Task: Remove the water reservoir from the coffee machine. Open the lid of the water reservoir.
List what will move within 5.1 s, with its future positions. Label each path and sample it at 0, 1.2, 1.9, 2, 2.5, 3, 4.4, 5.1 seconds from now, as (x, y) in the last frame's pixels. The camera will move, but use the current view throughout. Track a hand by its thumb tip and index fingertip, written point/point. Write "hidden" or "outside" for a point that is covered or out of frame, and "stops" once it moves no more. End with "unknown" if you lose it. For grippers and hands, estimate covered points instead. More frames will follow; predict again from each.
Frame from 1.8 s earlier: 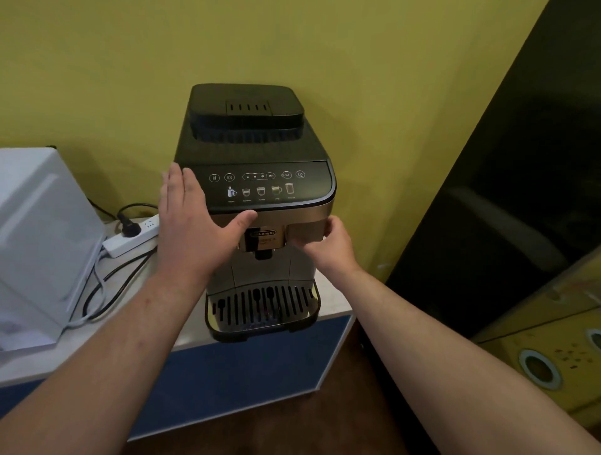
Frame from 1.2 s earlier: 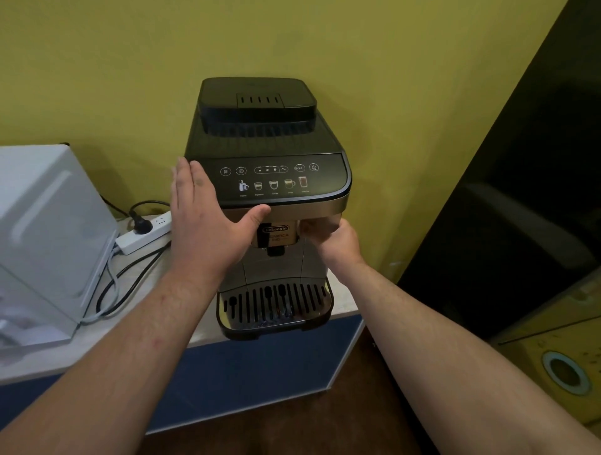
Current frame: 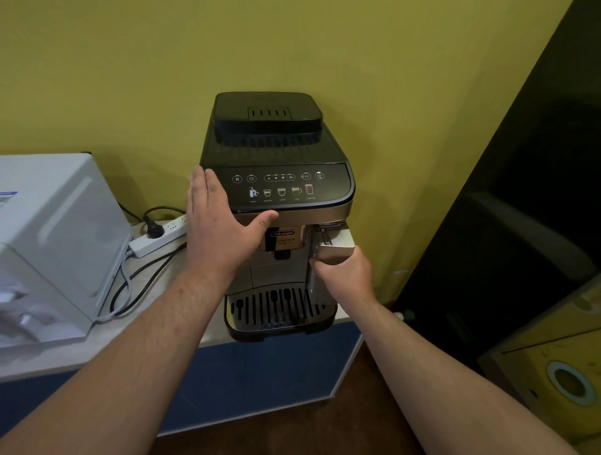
transparent water reservoir with silver front: (327, 263) (339, 295) (372, 332) (381, 344) outside outside outside outside
narrow clear plastic reservoir lid: (329, 228) (342, 253) (368, 288) (378, 300) (476, 393) outside (441, 426) (476, 341)
left hand: (273, 207)/(204, 164) (272, 206)/(201, 167) (300, 267)/(249, 216) (307, 294)/(268, 245) (335, 375)/(311, 310) outside/(298, 383) outside/(302, 400) outside/(266, 380)
right hand: (310, 258)/(336, 251) (323, 319)/(353, 304) (371, 406)/(402, 372) (388, 425)/(427, 395) outside unknown

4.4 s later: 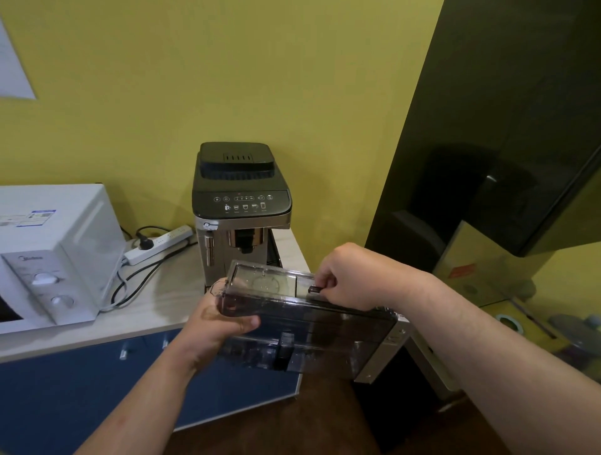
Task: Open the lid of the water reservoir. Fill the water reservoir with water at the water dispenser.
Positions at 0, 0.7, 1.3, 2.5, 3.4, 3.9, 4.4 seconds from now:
transparent water reservoir with silver front: (310, 330) (294, 331) (291, 317) (289, 326) (307, 313) (405, 335) outside
narrow clear plastic reservoir lid: (305, 288) (338, 271) (329, 266) (294, 269) (294, 276) stops
left hand: (267, 330)/(252, 295) (247, 332)/(235, 304) (258, 321)/(250, 301) (261, 329)/(252, 313) (269, 313)/(259, 298) (365, 323)/(354, 301) outside/(533, 350)
right hand: (322, 288)/(316, 292) (342, 272)/(342, 278) (328, 267)/(329, 270) (297, 266)/(296, 268) (374, 287)/(362, 287) (512, 323)/(495, 327) outside

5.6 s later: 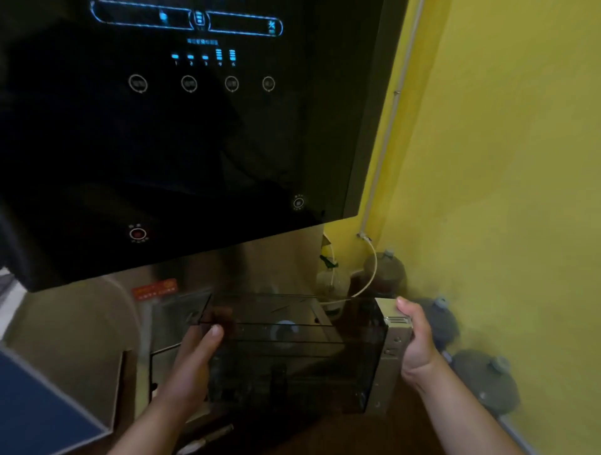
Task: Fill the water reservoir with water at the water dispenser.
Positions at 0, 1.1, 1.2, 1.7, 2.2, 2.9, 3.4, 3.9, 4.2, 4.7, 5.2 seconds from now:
transparent water reservoir with silver front: (302, 355) (313, 278) (313, 280) (309, 274) (309, 266) (311, 260) (308, 260) stops
left hand: (217, 338)/(226, 313) (257, 272)/(247, 270) (260, 271)/(247, 269) (254, 264)/(248, 262) (263, 275)/(268, 287) (311, 240)/(296, 195) (297, 246)/(292, 237) (233, 260)/(255, 256) (239, 259)/(253, 257) (233, 256)/(252, 252) (238, 251)/(252, 253)
right hand: (391, 297)/(366, 313) (359, 230)/(350, 243) (357, 232)/(352, 245) (352, 222)/(344, 236) (351, 218)/(348, 230) (350, 213)/(344, 227) (350, 212)/(341, 226) (346, 219)/(344, 230) stops

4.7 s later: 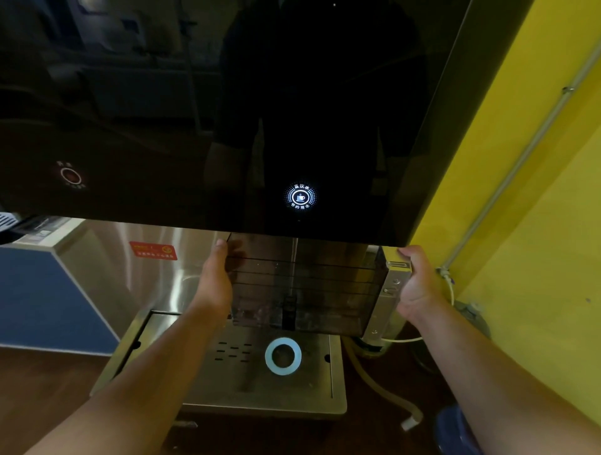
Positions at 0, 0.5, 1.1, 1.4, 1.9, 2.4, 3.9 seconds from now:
left hand: (220, 243)/(248, 247) (225, 240)/(248, 248) (226, 245)/(246, 249) (227, 244)/(247, 248) (227, 244)/(249, 247) (229, 242)/(250, 247) (233, 242)/(251, 245)
right hand: (398, 244)/(381, 259) (396, 247)/(383, 261) (399, 243)/(388, 265) (400, 243)/(393, 267) (402, 241)/(388, 260) (403, 239)/(388, 260) (403, 241)/(394, 266)

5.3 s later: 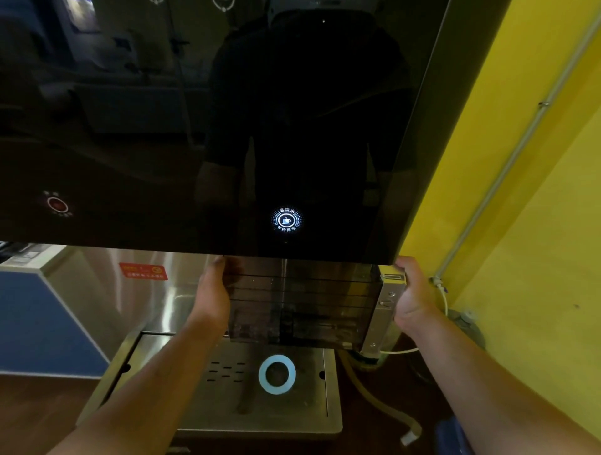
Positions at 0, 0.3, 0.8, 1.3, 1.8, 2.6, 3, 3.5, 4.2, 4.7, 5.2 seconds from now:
right hand: (394, 255)/(382, 269) (395, 255)/(384, 271) (395, 255)/(382, 276) (395, 253)/(383, 275) (396, 255)/(384, 277) (396, 254)/(383, 274) (395, 254)/(383, 270) (394, 255)/(388, 277) (395, 255)/(385, 277) (393, 257)/(385, 281) (394, 258)/(383, 271)

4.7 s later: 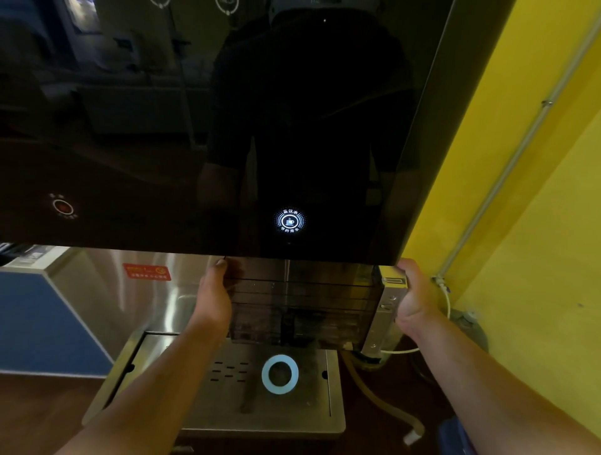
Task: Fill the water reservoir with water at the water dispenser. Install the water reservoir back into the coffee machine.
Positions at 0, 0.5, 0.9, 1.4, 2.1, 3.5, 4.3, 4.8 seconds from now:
transparent water reservoir with silver front: (310, 306) (311, 306) (310, 307) (327, 306) (328, 302) (261, 416) outside outside
left hand: (222, 263)/(245, 266) (224, 261)/(248, 266) (220, 257)/(241, 263) (320, 304)/(316, 272) (326, 297)/(305, 269) (69, 361)/(140, 352) outside outside
right hand: (396, 257)/(388, 282) (397, 258)/(387, 271) (397, 259)/(381, 272) (398, 256)/(380, 265) (400, 255)/(384, 264) (385, 321)/(360, 347) outside outside

